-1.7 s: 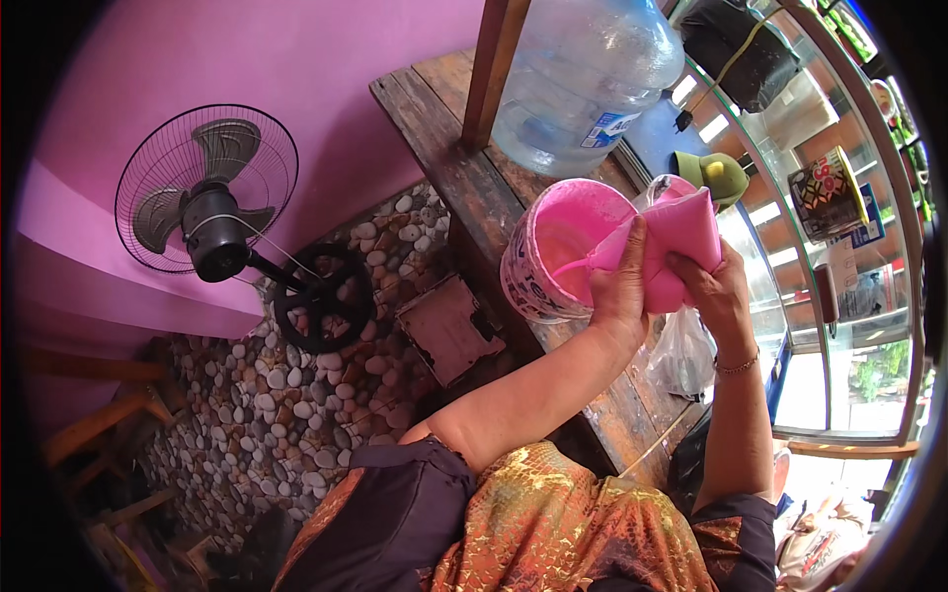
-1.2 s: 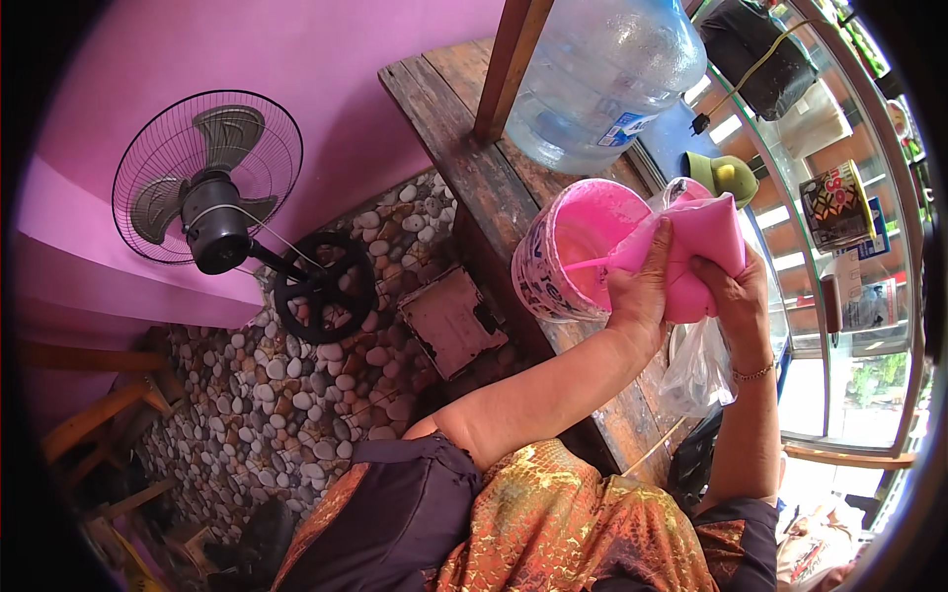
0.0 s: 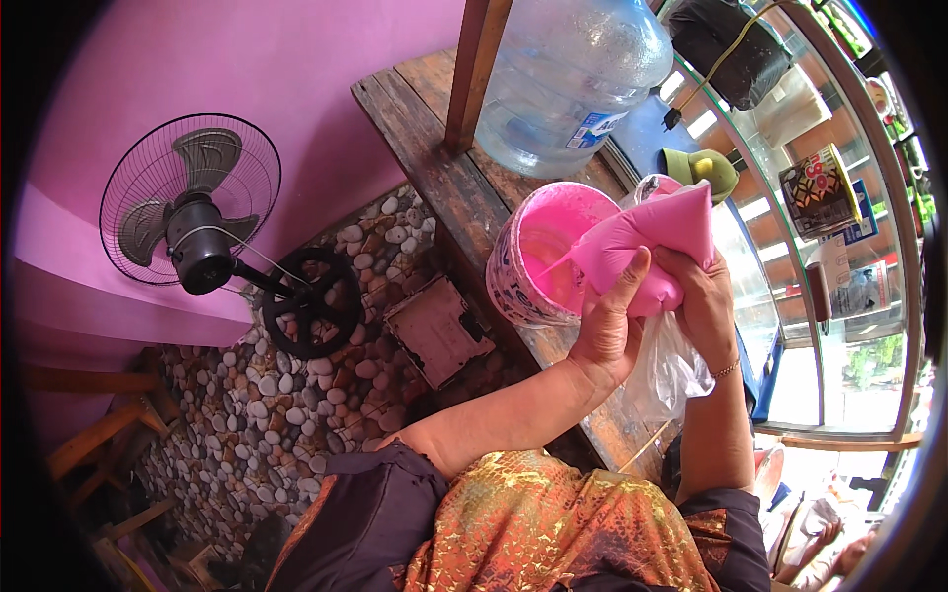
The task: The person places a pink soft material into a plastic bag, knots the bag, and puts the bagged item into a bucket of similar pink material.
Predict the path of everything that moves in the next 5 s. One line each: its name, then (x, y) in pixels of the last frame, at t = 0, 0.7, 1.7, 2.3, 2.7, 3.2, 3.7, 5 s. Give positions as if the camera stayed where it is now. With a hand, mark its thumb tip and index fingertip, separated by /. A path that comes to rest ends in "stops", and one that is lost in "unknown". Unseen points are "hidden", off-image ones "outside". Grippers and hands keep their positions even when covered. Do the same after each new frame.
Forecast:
clear plastic bag of pink paint: (652, 247) (634, 270) stops
left hand: (632, 249)/(642, 240) (639, 258)/(642, 246) (650, 259)/(639, 248) (652, 259)/(647, 250) (656, 253)/(656, 243) (653, 255)/(655, 242) (645, 254)/(651, 249) (621, 239)/(640, 233)
right hand: (668, 249)/(662, 226) (646, 240)/(652, 231) (667, 253)/(674, 238) (666, 253)/(670, 239) (673, 241)/(672, 227) (671, 237)/(670, 228) (663, 235)/(659, 232) (665, 223)/(657, 230)

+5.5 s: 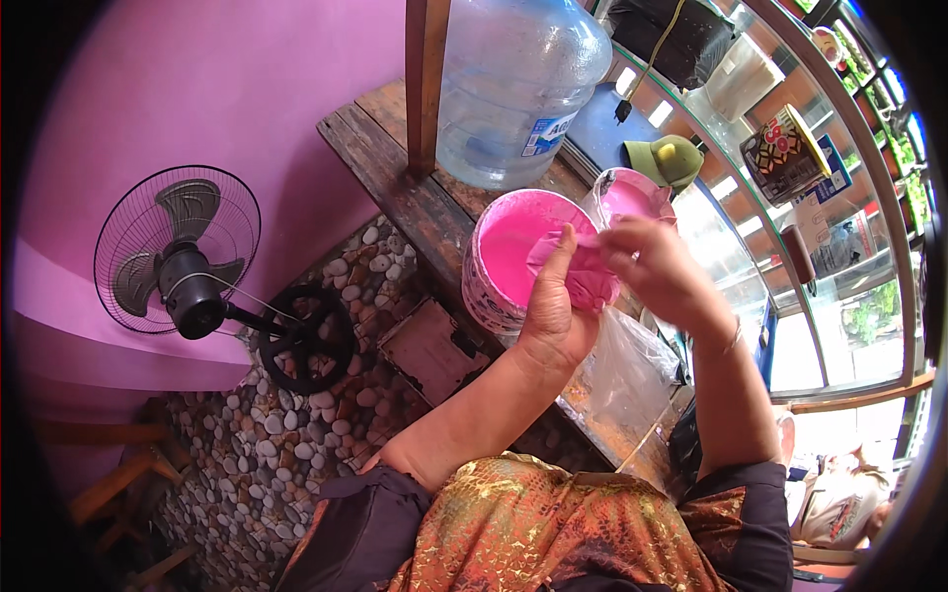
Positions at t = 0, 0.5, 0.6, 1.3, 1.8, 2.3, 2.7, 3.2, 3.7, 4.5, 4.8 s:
clear plastic bag of pink paint: (584, 268) (583, 269) (583, 268) (601, 250) (588, 256) (577, 265) (581, 271) (578, 266) (562, 264) (554, 263) (550, 260)
left hand: (563, 227)/(588, 232) (602, 236)/(609, 249) (582, 227)/(591, 237) (585, 269)/(586, 259) (589, 289)/(608, 278) (588, 302)/(603, 289) (591, 262)/(610, 263) (610, 279)/(614, 276) (614, 261)/(611, 282) (611, 265)/(611, 282) (600, 272)/(607, 281)
right hand: (607, 257)/(595, 247) (596, 307)/(591, 287) (604, 302)/(604, 284) (625, 175)/(628, 182) (616, 178)/(609, 173) (604, 245)/(598, 229) (606, 322)/(599, 306) (573, 220)/(575, 249) (550, 262)/(570, 264) (554, 264)/(565, 259) (549, 255)/(562, 254)

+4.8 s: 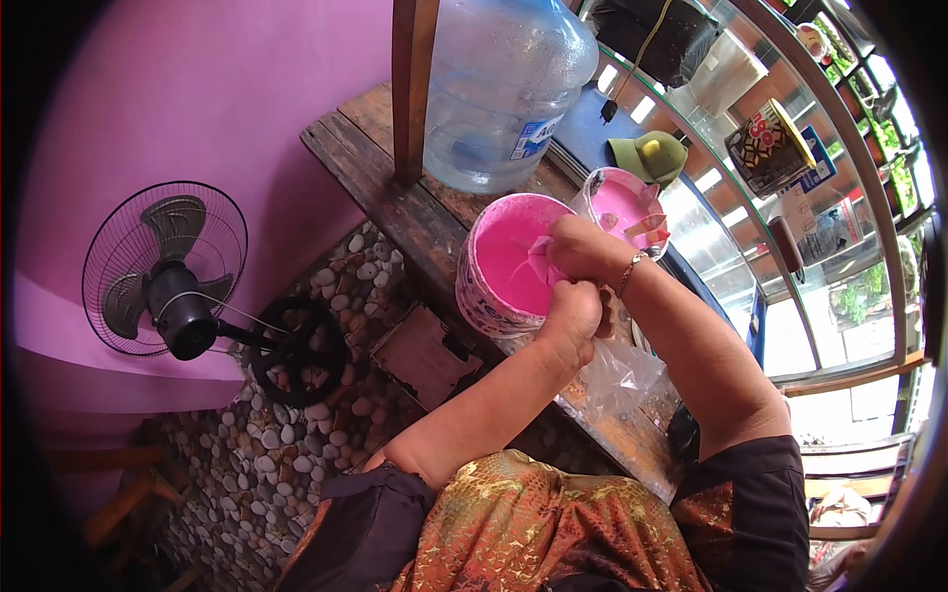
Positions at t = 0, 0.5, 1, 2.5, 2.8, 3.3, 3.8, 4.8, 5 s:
left hand: (596, 274)/(604, 282) (615, 269)/(612, 292) (607, 279)/(608, 283) (495, 295)/(469, 271) (498, 286)/(470, 250) (480, 258)/(472, 229) (549, 265)/(572, 199) (545, 241)/(542, 223) (561, 255)/(558, 233)
right hand: (545, 258)/(557, 256) (551, 286)/(583, 277) (555, 268)/(557, 263) (569, 267)/(567, 266) (570, 259)/(568, 263) (569, 257)/(574, 255) (558, 270)/(556, 253) (573, 253)/(567, 229) (567, 253)/(563, 228)

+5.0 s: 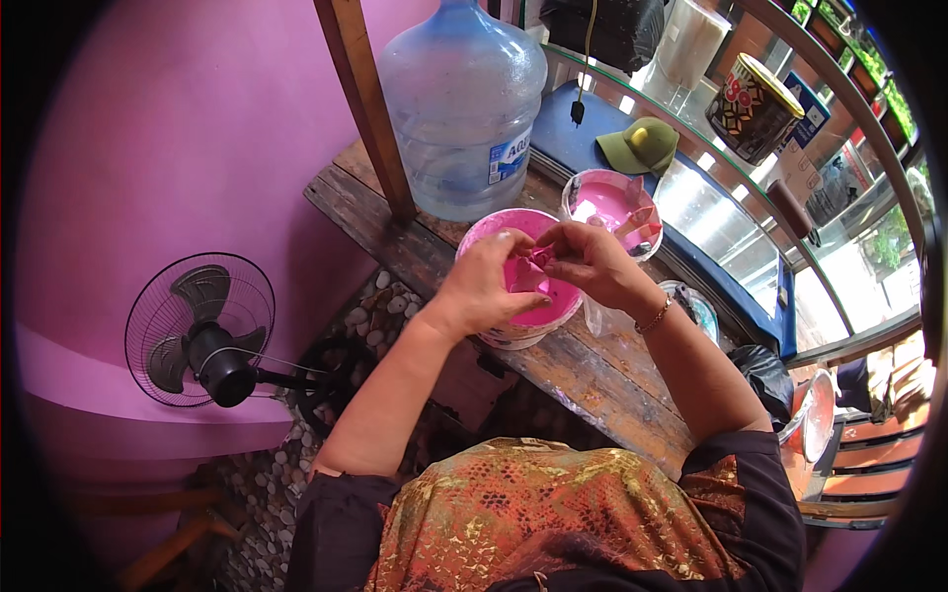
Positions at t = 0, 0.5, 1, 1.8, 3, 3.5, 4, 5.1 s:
clear plastic bag of pink paint: (533, 269) (521, 276) (531, 267) (540, 275) (558, 239) (558, 234) (556, 249) (568, 255)
left hand: (535, 274)/(529, 253) (490, 257)/(504, 246) (508, 250)/(512, 245) (520, 255)/(518, 214) (582, 240)/(576, 238) (573, 238)/(576, 233) (560, 250)/(564, 245) (560, 264)/(560, 257)
right hand: (545, 269)/(539, 245) (564, 283)/(563, 265) (563, 265)/(569, 257) (546, 261)/(539, 250) (564, 241)/(570, 231) (561, 236)/(574, 229) (564, 254)/(567, 243) (571, 260)/(582, 256)

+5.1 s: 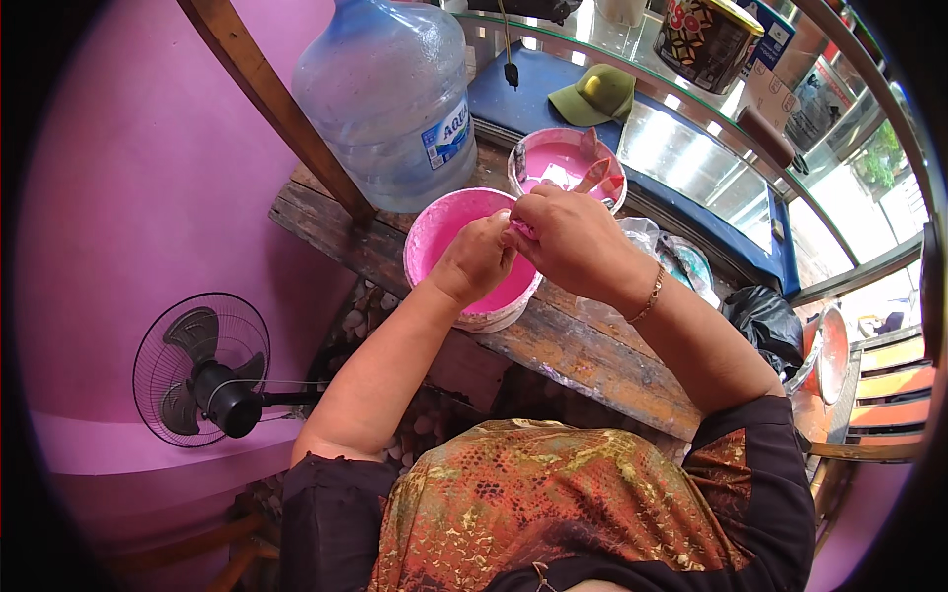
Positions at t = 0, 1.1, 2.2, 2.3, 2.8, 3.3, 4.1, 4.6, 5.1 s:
left hand: (517, 238)/(516, 231) (511, 239)/(523, 210) (502, 244)/(498, 237) (502, 246)/(496, 240) (497, 256)/(505, 229) (492, 257)/(501, 217) (495, 258)/(500, 229) (493, 258)/(492, 256) (491, 260)/(475, 266)
right hand: (517, 236)/(531, 229) (506, 233)/(501, 221) (533, 242)/(533, 232) (532, 237)/(536, 228) (538, 235)/(542, 222) (547, 227)/(553, 216) unknown

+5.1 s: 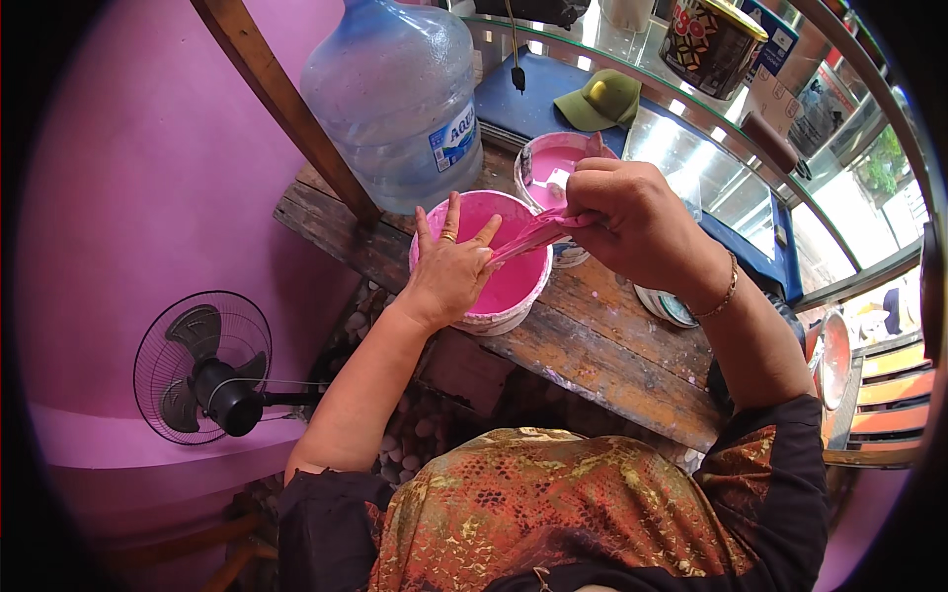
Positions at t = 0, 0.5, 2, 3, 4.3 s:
clear plastic bag of pink paint: (542, 229) (543, 235) (562, 232) (486, 331) (319, 413)
left hand: (497, 262)/(481, 268) (497, 267)/(477, 275) (444, 266)/(440, 256) (490, 292)/(475, 271) (312, 395)/(285, 372)
right hand: (577, 223)/(592, 215) (576, 238)/(587, 224) (598, 225)/(601, 226) (520, 312)/(530, 286) (316, 404)/(316, 392)

